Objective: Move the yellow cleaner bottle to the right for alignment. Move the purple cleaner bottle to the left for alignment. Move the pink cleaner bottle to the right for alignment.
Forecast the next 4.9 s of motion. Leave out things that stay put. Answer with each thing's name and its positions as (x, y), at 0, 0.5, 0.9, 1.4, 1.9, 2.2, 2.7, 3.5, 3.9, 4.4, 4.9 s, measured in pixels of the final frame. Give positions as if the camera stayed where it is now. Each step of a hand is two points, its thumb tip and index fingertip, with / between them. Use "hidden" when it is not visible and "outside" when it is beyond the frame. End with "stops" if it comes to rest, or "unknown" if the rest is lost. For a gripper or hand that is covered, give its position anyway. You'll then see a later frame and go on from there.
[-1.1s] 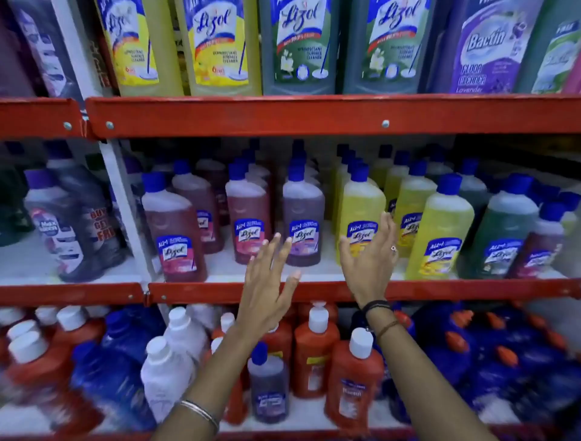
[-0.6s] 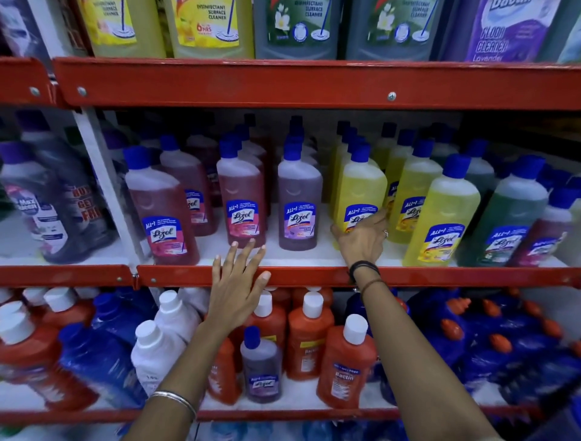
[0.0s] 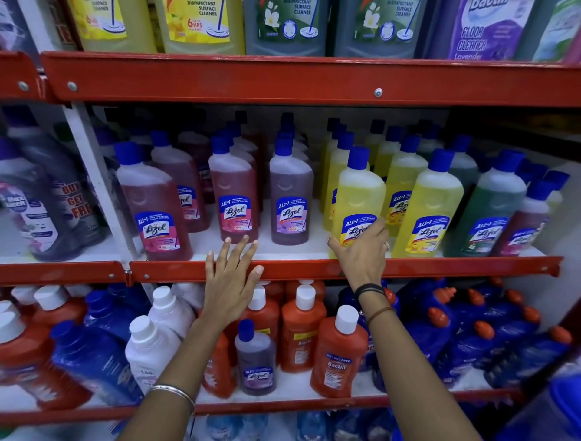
purple Lizol cleaner bottle: (290, 194) (290, 194) (291, 188) (292, 198) (293, 205) stops
pink Lizol cleaner bottle: (232, 192) (232, 192) (232, 192) (232, 192) (232, 192) (232, 192) (233, 187) (223, 204) stops
left hand: (259, 264)/(254, 241) (243, 274)/(235, 246) (240, 275)/(236, 246) (240, 275)/(235, 247) (236, 277)/(234, 251) (212, 287)/(208, 256) (205, 290)/(204, 258) (203, 292)/(192, 258) (197, 280)/(191, 251) (171, 239)/(200, 219) (195, 249)/(204, 232)
right hand: (330, 237)/(380, 218) (296, 249)/(330, 228) (261, 218)/(314, 199) (268, 228)/(314, 212) (267, 238)/(319, 218) (226, 249)/(261, 227) (209, 215)/(256, 207) (201, 237)/(248, 225) (232, 233)/(250, 230) (257, 241)/(247, 233) (289, 250)/(271, 241)

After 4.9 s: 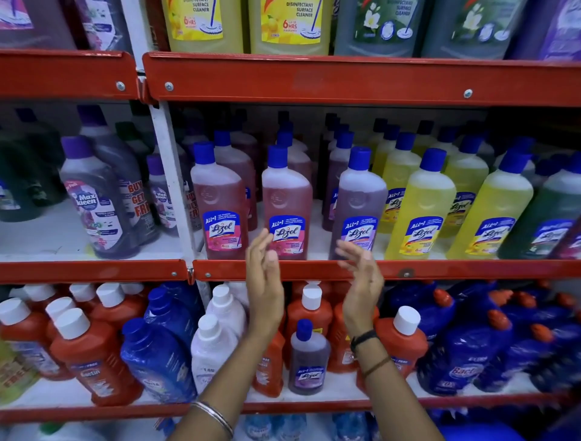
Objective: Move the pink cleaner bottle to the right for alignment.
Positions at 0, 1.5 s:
left hand: (274, 248)/(275, 232) (418, 236)/(397, 221)
right hand: (365, 250)/(340, 241) (479, 237)/(444, 224)

